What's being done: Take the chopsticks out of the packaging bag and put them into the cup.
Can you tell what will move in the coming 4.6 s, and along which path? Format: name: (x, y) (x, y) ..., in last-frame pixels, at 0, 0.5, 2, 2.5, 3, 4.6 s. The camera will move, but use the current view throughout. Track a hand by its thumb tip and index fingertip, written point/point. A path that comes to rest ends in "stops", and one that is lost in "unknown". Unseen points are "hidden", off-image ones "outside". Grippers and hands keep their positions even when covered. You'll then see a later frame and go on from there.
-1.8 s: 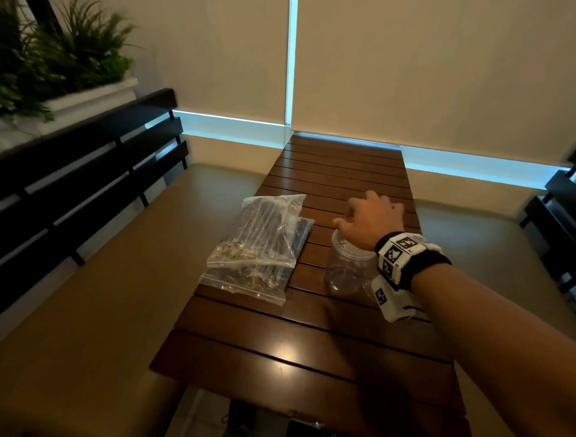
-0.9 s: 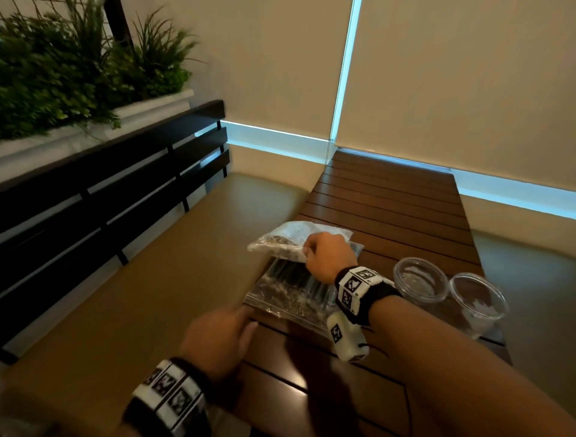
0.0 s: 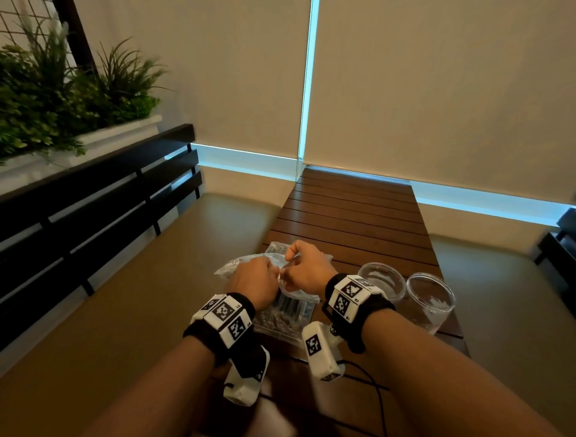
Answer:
clear plastic packaging bag: (263, 268) (256, 264) (287, 276) (288, 272) (290, 265) (281, 250)
left hand: (275, 263)/(273, 280) (266, 271)/(262, 287) (271, 267)/(276, 259) (270, 273)/(271, 265) (277, 259)/(274, 263) (287, 274)/(288, 258)
right hand: (285, 276)/(286, 262) (281, 270)/(280, 264) (299, 293)/(297, 290) (312, 290)/(306, 275) (295, 275)/(298, 275) (302, 275)/(302, 279)

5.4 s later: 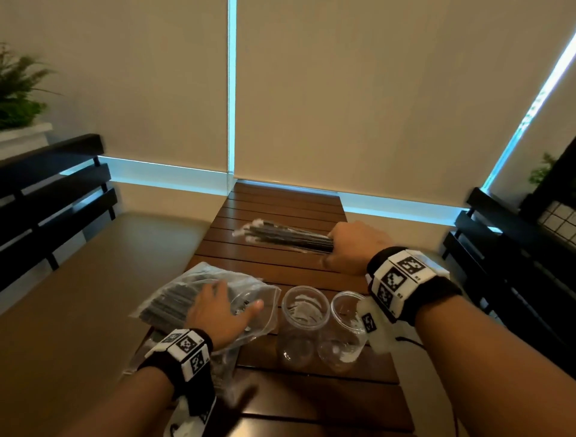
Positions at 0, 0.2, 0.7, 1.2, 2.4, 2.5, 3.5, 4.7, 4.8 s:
clear plastic cup: (346, 328) (346, 328) (346, 328) hidden (338, 331) (342, 330) (299, 332) (292, 354) (292, 353)
bundle of wrapped black chopsticks: (301, 239) (262, 244) (247, 242) (253, 262) (247, 258) (252, 259) (289, 254) (289, 319) (293, 316)
left hand: (260, 300)/(231, 282) (282, 244)/(280, 254) (285, 231)/(265, 247) (258, 264)/(259, 274) (264, 264)/(244, 275) (274, 261)/(252, 271) (298, 244)/(297, 253) (304, 342)/(287, 327) (303, 342)/(288, 324)
right hand: (318, 258)/(328, 252) (284, 272)/(291, 276) (240, 309)/(248, 305) (247, 202)/(258, 234) (331, 306)/(341, 302) (334, 318)/(334, 318) (287, 235)/(307, 217) (296, 284)/(297, 280) (287, 288)/(291, 267)

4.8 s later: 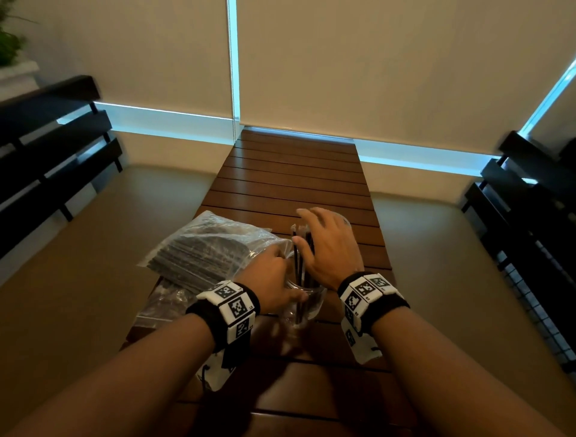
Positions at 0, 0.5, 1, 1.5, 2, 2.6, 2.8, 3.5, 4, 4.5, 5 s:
clear plastic packaging bag: (214, 252) (208, 247) (220, 249) (192, 251) (196, 248) (209, 274) (206, 283) stops
bundle of wrapped black chopsticks: hidden hidden hidden hidden hidden (308, 218) (303, 180) (232, 184) (209, 209) (202, 229) (208, 204)
single wrapped black chopstick: hidden hidden hidden hidden hidden (261, 317) (261, 317) (261, 317) (241, 288) (254, 249) hidden
left hand: (313, 292)/(297, 273) (261, 262)/(253, 236) (215, 232)/(220, 224) (199, 237)/(207, 230) (210, 229)/(212, 226) (227, 239)/(232, 232) (260, 230)/(257, 204) (281, 169)/(258, 194) (252, 210)/(223, 224) (253, 212)/(235, 240) (255, 186)/(238, 187)
right hand: (296, 237)/(300, 214) (269, 235)/(277, 237) (214, 264)/(211, 253) (212, 270)/(209, 261) (222, 257)/(225, 257) (335, 216)/(344, 211) (322, 214)/(337, 218) (231, 261)/(244, 263) (252, 298)/(253, 294) (251, 221)/(257, 222) (253, 194)/(241, 172)

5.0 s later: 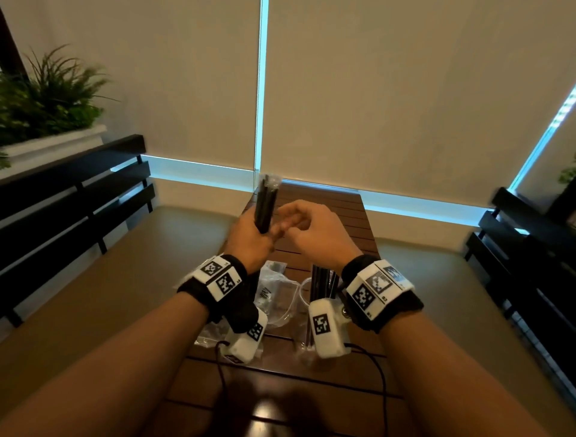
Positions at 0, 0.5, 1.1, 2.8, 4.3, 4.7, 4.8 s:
clear plastic packaging bag: (265, 290) (265, 290) (265, 290) (238, 273) (241, 267) (239, 275) (240, 276)
bundle of wrapped black chopsticks: (261, 230) (272, 209) (286, 237) (313, 316) hidden hidden hidden
left hand: (286, 222)/(276, 222) (307, 203)/(288, 218) (297, 241)/(292, 249) (267, 288)/(266, 261) (244, 260)/(254, 258) (242, 265)/(254, 261) (243, 266)/(255, 261)
right hand: (286, 226)/(279, 212) (245, 278)/(257, 274) (277, 191)/(287, 214) (288, 265)/(294, 269) unknown

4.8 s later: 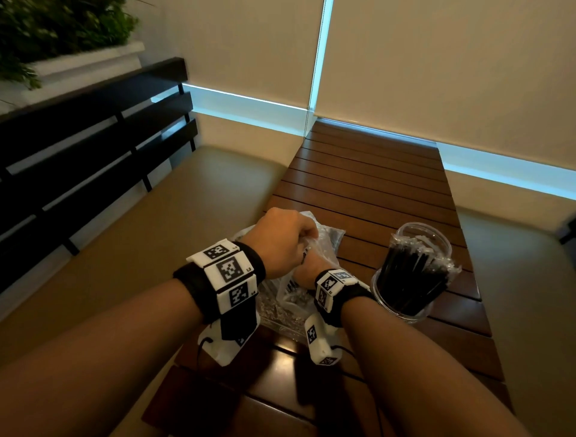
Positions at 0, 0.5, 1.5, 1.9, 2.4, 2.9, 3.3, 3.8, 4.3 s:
clear plastic packaging bag: (297, 252) (300, 251) (318, 267) (307, 261) stops
clear plastic cup: (400, 297) (400, 297) (400, 297) (400, 297) (400, 297) (400, 297) (400, 297) (395, 329) (395, 329)
bundle of wrapped black chopsticks: hidden hidden (448, 200) (411, 172) (451, 207) (451, 209) (498, 194) (445, 270) (407, 288)
left hand: (303, 240)/(319, 236) (306, 236)/(318, 234) (346, 258)/(344, 230) (507, 181)/(482, 223) (420, 220)/(416, 237) (439, 239)/(413, 228) (442, 251)/(413, 254) (392, 309)/(386, 311) (388, 302)/(383, 306)
right hand: (292, 268)/(292, 264) (298, 267)/(303, 256) (505, 245)/(506, 245) (387, 240)/(393, 240) (560, 109)/(488, 154) (529, 154)/(550, 187) (507, 158)/(509, 182) (437, 243)/(446, 260) (407, 242)/(422, 209)

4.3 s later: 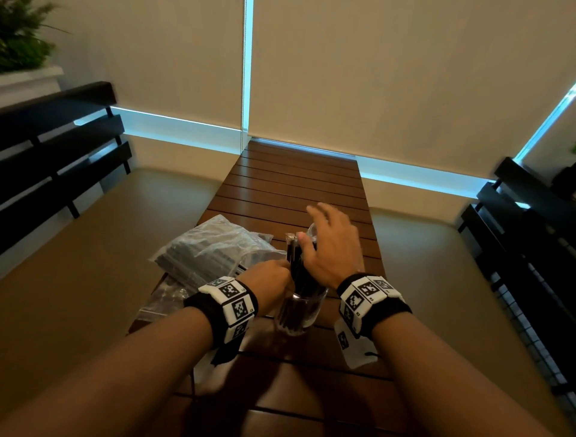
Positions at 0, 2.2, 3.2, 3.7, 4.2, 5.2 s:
clear plastic packaging bag: (214, 254) (221, 243) (213, 253) stops
bundle of wrapped black chopsticks: hidden hidden (268, 178) (287, 185) (301, 212) (327, 194)
left hand: (292, 285)/(292, 289) (219, 238)/(215, 246) (311, 199)/(307, 210) (297, 197)/(281, 213) (313, 217)/(303, 214) (285, 245)/(280, 250)
right hand: (300, 232)/(310, 206) (221, 263)/(223, 259) (286, 230)/(287, 231) (368, 125)/(349, 128) (315, 178)/(325, 201) (334, 164)/(338, 188)

